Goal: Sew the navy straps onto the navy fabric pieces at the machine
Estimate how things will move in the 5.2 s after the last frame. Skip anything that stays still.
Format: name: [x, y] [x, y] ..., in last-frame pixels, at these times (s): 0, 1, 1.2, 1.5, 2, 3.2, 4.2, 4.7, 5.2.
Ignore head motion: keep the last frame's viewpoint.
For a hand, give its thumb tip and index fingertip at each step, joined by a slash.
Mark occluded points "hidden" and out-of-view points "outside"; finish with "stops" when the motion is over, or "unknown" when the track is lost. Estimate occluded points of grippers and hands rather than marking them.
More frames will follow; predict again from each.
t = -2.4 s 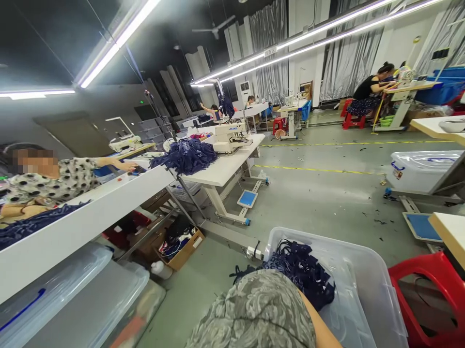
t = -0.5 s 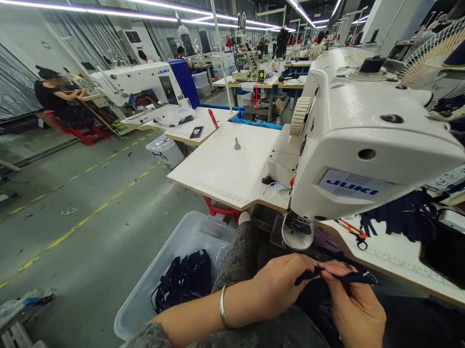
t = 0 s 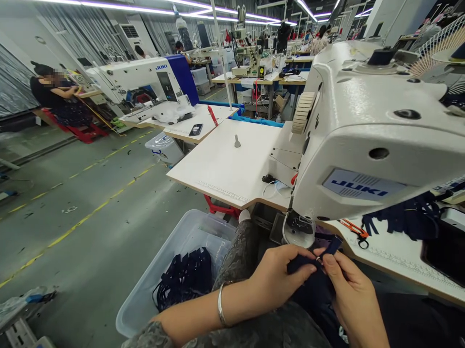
navy lace fabric piece: [318, 302] [314, 306] [313, 305] [309, 298] [306, 284] [310, 278] [305, 270] [319, 271] [273, 260]
navy strap with slider: [328, 251] [341, 279] [341, 277] [324, 248] [317, 228] [307, 224] [307, 228] [301, 221] hidden
left hand: [315, 270]/[316, 261] [314, 276]/[314, 265] [312, 276]/[314, 267] [307, 260]/[304, 258] [294, 254]/[294, 237] [308, 250]/[305, 228] [307, 246]/[304, 227] [309, 246]/[307, 231] [217, 229]/[222, 233]
right hand: [324, 258]/[315, 254] [320, 275]/[324, 279] [319, 276]/[321, 280] [313, 257]/[310, 252] [306, 232]/[312, 226] [309, 211]/[305, 208] [309, 222]/[301, 223] unknown

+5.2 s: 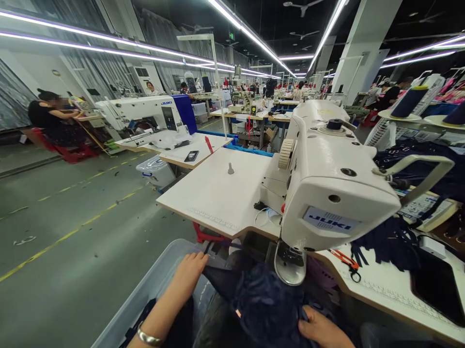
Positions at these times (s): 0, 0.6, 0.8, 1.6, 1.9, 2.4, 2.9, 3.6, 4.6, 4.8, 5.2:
navy lace fabric piece: [267, 302] [299, 324] [300, 329] [301, 336] [292, 341] [307, 322] [309, 324] [307, 317] [302, 314] [308, 321] [304, 321]
left hand: [206, 264]/[211, 269] [279, 313]/[275, 317] [274, 307]/[276, 314] [299, 337]/[290, 307] [289, 295]/[282, 292] [294, 288]/[303, 278] [288, 275]/[297, 263] [287, 279]/[297, 261] [287, 274]/[293, 259] [317, 312]/[297, 261] [290, 286]/[302, 266]
right hand: [292, 322]/[285, 320] [298, 290]/[306, 314] [302, 293]/[303, 310] [302, 295]/[296, 285] [302, 305]/[288, 284] [309, 278]/[301, 264] [304, 256]/[306, 262] [305, 254]/[315, 265] [303, 255]/[316, 269] [306, 255]/[313, 264] [305, 257]/[307, 255]

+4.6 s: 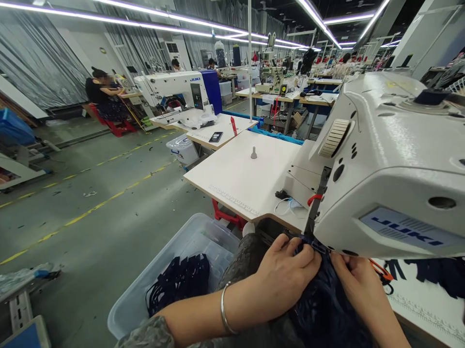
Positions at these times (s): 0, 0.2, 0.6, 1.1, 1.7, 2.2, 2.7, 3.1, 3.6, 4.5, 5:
navy lace fabric piece: [323, 309] [330, 318] [325, 316] [326, 312] [327, 310] [322, 295] [330, 299] outside [344, 322] [333, 312] [330, 308]
navy strap with slider: hidden hidden hidden hidden hidden hidden hidden hidden [417, 251] [373, 275] [340, 267]
left hand: [311, 267]/[319, 254] [346, 314]/[325, 258] [314, 280]/[330, 264] [314, 282]/[325, 260] [313, 276]/[325, 258] [301, 265]/[317, 253] [302, 267]/[322, 256] [366, 345]/[358, 308] [329, 263]/[325, 252] [329, 285]/[336, 278] [318, 271]/[324, 268]
right hand: [330, 252]/[344, 269] [333, 252]/[340, 264] [333, 255]/[334, 253] [333, 253]/[337, 253] [332, 253]/[334, 253] [339, 248]/[331, 253] [345, 271]/[329, 274] [369, 329]/[355, 322] [408, 238]/[407, 240] [370, 278]/[361, 280] [348, 259]/[345, 259]

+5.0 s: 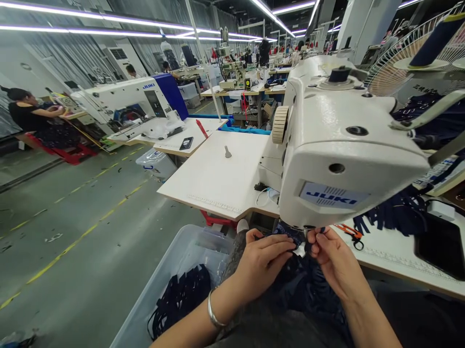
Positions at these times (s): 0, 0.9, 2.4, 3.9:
navy lace fabric piece: [305, 282] [300, 284] [307, 289] [300, 291]
left hand: [292, 253]/[297, 248] [292, 253]/[300, 248] [303, 258]/[302, 241] [304, 267]/[297, 240]
right hand: [317, 233]/[316, 234] [305, 234]/[306, 227] [304, 217]/[296, 209] [299, 213]/[293, 204]

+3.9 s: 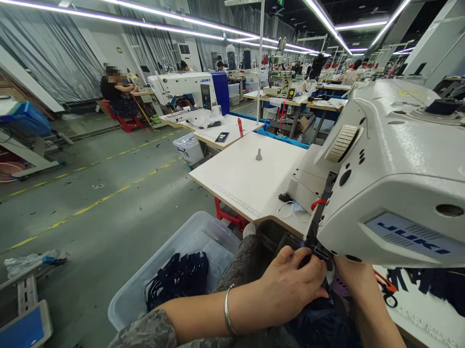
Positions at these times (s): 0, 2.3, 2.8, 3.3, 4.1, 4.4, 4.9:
navy lace fabric piece: [320, 319] [297, 258] [303, 310] [322, 319] [324, 317] [332, 317] [340, 317]
left hand: [329, 295]/[325, 264] [341, 316]/[328, 289] [303, 265]/[295, 267] [318, 287]/[328, 272] [325, 282]/[328, 263] [319, 279]/[325, 264] [345, 313]/[328, 266]

